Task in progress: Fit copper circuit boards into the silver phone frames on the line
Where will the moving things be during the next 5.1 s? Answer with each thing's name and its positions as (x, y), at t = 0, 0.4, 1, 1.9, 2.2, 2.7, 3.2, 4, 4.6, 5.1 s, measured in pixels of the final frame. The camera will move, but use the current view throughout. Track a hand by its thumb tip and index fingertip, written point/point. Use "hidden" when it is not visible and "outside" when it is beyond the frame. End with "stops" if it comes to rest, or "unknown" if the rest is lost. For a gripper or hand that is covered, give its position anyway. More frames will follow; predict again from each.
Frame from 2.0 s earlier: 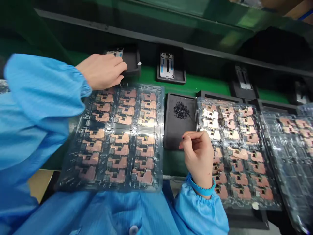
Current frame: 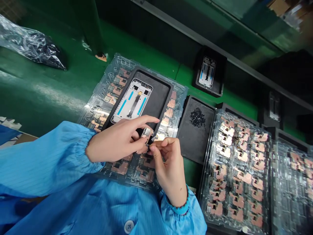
copper circuit board: (145, 138) (145, 140) (130, 134) (125, 134) (136, 126) (138, 120) (138, 120) (139, 121) (138, 120) (138, 124)
tiny black rubber part: (149, 146) (150, 143) hidden hidden hidden (142, 133) (139, 130) stops
left hand: (149, 137)/(159, 120) (148, 137)/(158, 120) (135, 136)/(142, 122) (128, 134)/(137, 122) (137, 137)/(150, 117) (138, 126)/(149, 112) (136, 127)/(150, 112) (138, 128)/(153, 112) (136, 127)/(152, 109) (137, 130)/(152, 115)
right hand: (154, 145)/(159, 146) (152, 146)/(160, 147) (151, 151)/(147, 150) (151, 148)/(146, 152) (153, 145)/(151, 149) (145, 128)/(150, 125) (141, 131)/(150, 125) (140, 131)/(155, 130) (141, 130)/(157, 129) (137, 132)/(154, 131)

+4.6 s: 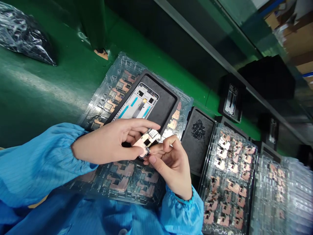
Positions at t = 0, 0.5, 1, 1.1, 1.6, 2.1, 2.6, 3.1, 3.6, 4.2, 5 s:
copper circuit board: (147, 142) (146, 146) (146, 143) (146, 143) (146, 143) (145, 143) (146, 144) (147, 142) (142, 148) (223, 193) (157, 93)
left hand: (144, 151)/(161, 128) (144, 153)/(161, 134) (145, 152)/(160, 128) (145, 151)/(159, 128) (145, 151)/(160, 132) (144, 151)/(159, 130) (144, 153)/(158, 129) (149, 149)/(161, 127) (150, 144)/(153, 133) (189, 177)/(177, 154) (123, 129)/(144, 129)
right hand: (150, 154)/(166, 152) (145, 155)/(162, 153) (151, 154)/(165, 153) (149, 154)/(164, 152) (147, 152)/(162, 152) (148, 152)/(164, 152) (148, 153)/(163, 152) (152, 151)/(163, 150) (158, 170)/(163, 154) (242, 214)/(231, 184) (152, 99)/(150, 88)

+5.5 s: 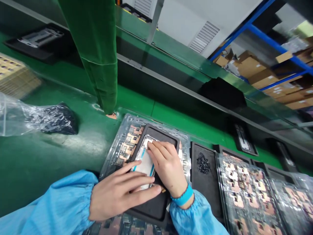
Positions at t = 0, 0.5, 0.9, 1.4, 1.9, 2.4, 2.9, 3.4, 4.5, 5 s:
black foam tray: (153, 173) (153, 173) (153, 173) (153, 173) (148, 172) (141, 167) (170, 140) (193, 119) stops
silver phone frame: (145, 163) (145, 163) (145, 163) (145, 163) (146, 170) (137, 162) (169, 135) (192, 115) stops
clear plastic tray: (144, 183) (144, 183) (144, 183) (144, 183) (144, 183) (144, 183) (144, 183) (144, 183) (132, 203) (204, 212)
left hand: (141, 190)/(159, 188) (141, 190)/(159, 188) (143, 189)/(159, 188) (137, 182)/(155, 176) (136, 176)/(135, 158) (126, 163)/(119, 150) unknown
right hand: (149, 151)/(145, 143) (148, 150)/(146, 142) (149, 149)/(145, 141) (153, 153)/(146, 143) (198, 192)/(194, 175) (206, 182)/(203, 181) (203, 174)/(198, 173) (211, 181)/(205, 178) (212, 207)/(203, 200) outside

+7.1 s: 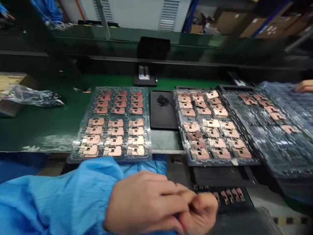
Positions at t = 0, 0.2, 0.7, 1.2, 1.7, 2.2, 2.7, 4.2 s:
copper circuit board: (104, 93) (104, 93) (104, 93) (104, 93) (104, 93) (104, 93) (104, 92) (110, 103)
left hand: outside/(186, 225) (114, 157)/(128, 164) (103, 97)/(106, 99) (111, 99)/(113, 105) (112, 101)/(114, 110) (102, 93)/(103, 91) (101, 89)/(103, 90) (108, 100)/(111, 99)
right hand: (173, 204)/(176, 198) (114, 169)/(145, 157) (97, 97)/(104, 91) (112, 100)/(110, 100) (113, 102)/(112, 105) (119, 100)/(118, 102) (117, 100)/(116, 103) (113, 97)/(116, 102)

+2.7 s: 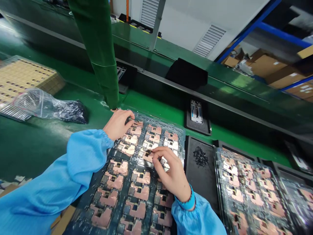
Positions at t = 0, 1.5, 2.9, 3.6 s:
copper circuit board: (135, 124) (147, 161) (136, 121) (136, 122)
left hand: (133, 120)/(134, 119) (145, 157)/(148, 151) (138, 118)/(134, 116) (133, 127)/(132, 125)
right hand: (156, 158)/(154, 161) (155, 156)/(154, 160) (200, 169)/(199, 172) (201, 167)/(204, 168)

